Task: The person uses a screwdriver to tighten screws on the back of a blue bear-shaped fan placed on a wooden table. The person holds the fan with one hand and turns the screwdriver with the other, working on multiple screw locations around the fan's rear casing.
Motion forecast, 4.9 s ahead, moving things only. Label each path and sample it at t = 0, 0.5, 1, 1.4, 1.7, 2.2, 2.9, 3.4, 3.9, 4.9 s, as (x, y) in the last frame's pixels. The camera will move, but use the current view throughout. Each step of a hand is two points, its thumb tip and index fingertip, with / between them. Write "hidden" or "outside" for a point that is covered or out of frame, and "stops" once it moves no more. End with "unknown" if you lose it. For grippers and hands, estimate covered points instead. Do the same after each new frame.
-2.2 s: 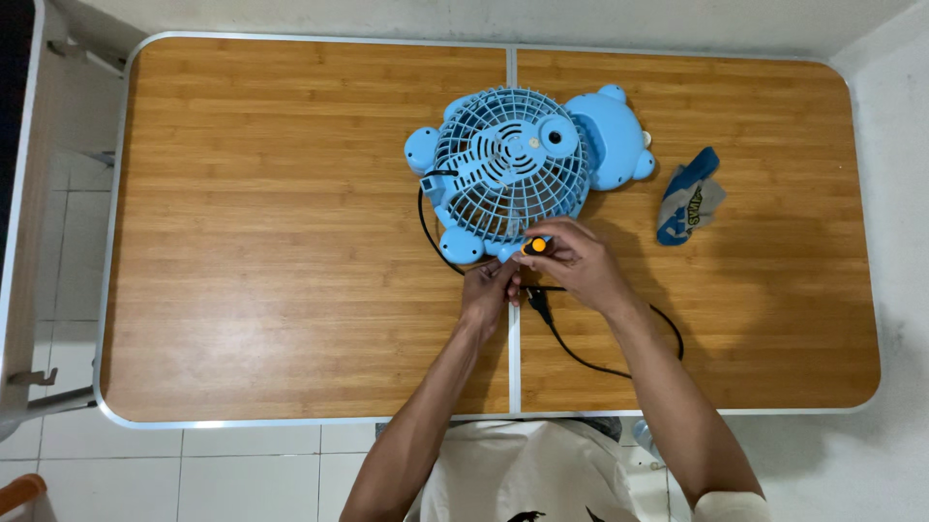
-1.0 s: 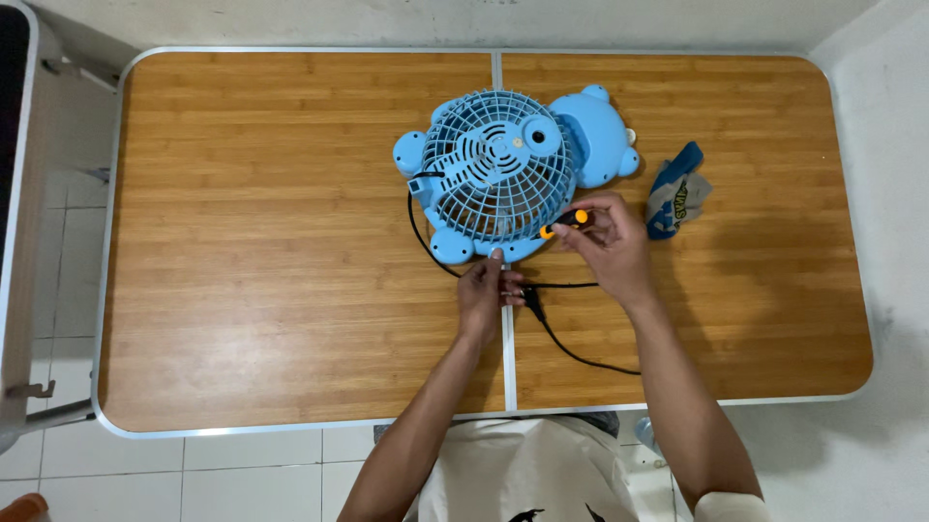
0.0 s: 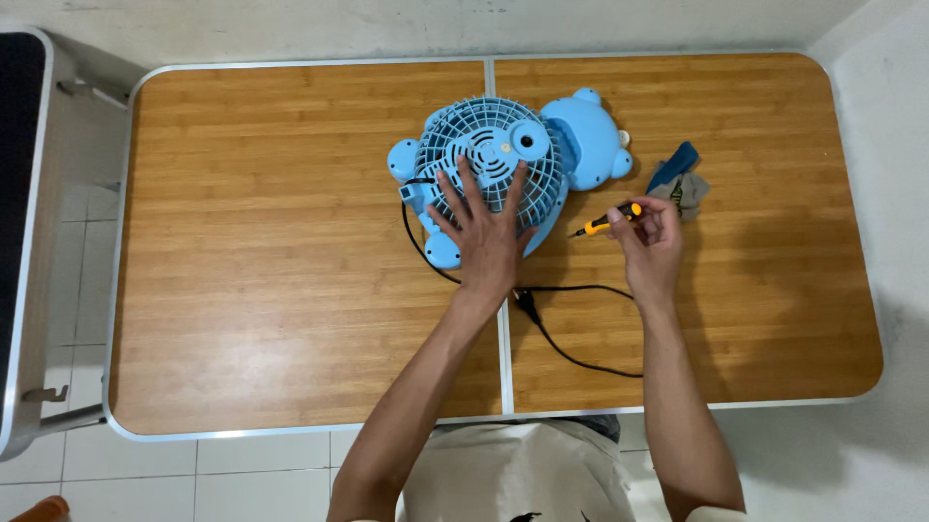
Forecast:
blue bear-shaped fan: (498, 171) (501, 170) (498, 173) (491, 176) (486, 175) stops
black and orange screwdriver: (605, 222) (600, 231) (600, 231) (587, 229) (570, 225) (540, 223) (520, 228) stops
left hand: (539, 230)/(526, 166) (532, 230)/(532, 182) (504, 238)/(516, 189) (470, 245)/(497, 199) (462, 244)/(494, 196) (498, 235)/(494, 190) stops
right hand: (613, 213)/(630, 201) (605, 226)/(618, 213) (603, 224)/(616, 212) (590, 225)/(603, 213) (573, 227)/(584, 212) (541, 229)/(547, 206) (508, 239)/(516, 217) (515, 235)/(529, 211) (515, 239)/(524, 220) (513, 242)/(526, 222)

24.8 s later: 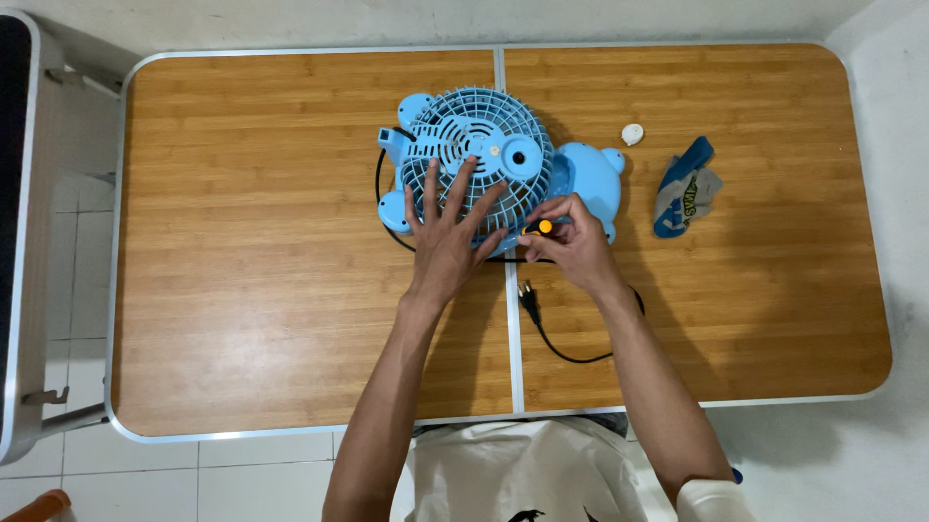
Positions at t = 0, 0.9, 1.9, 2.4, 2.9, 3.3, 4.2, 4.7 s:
black and orange screwdriver: (537, 229) (536, 230) (538, 227) (528, 232) (526, 230) (534, 228) (589, 238) (580, 242)
right hand: (526, 237)/(545, 219) (530, 240)/(543, 224) (526, 237)/(536, 222) (525, 249)/(527, 227) (527, 248)/(523, 223) (535, 241)/(535, 219) (590, 246)/(600, 224) (566, 249)/(589, 235)

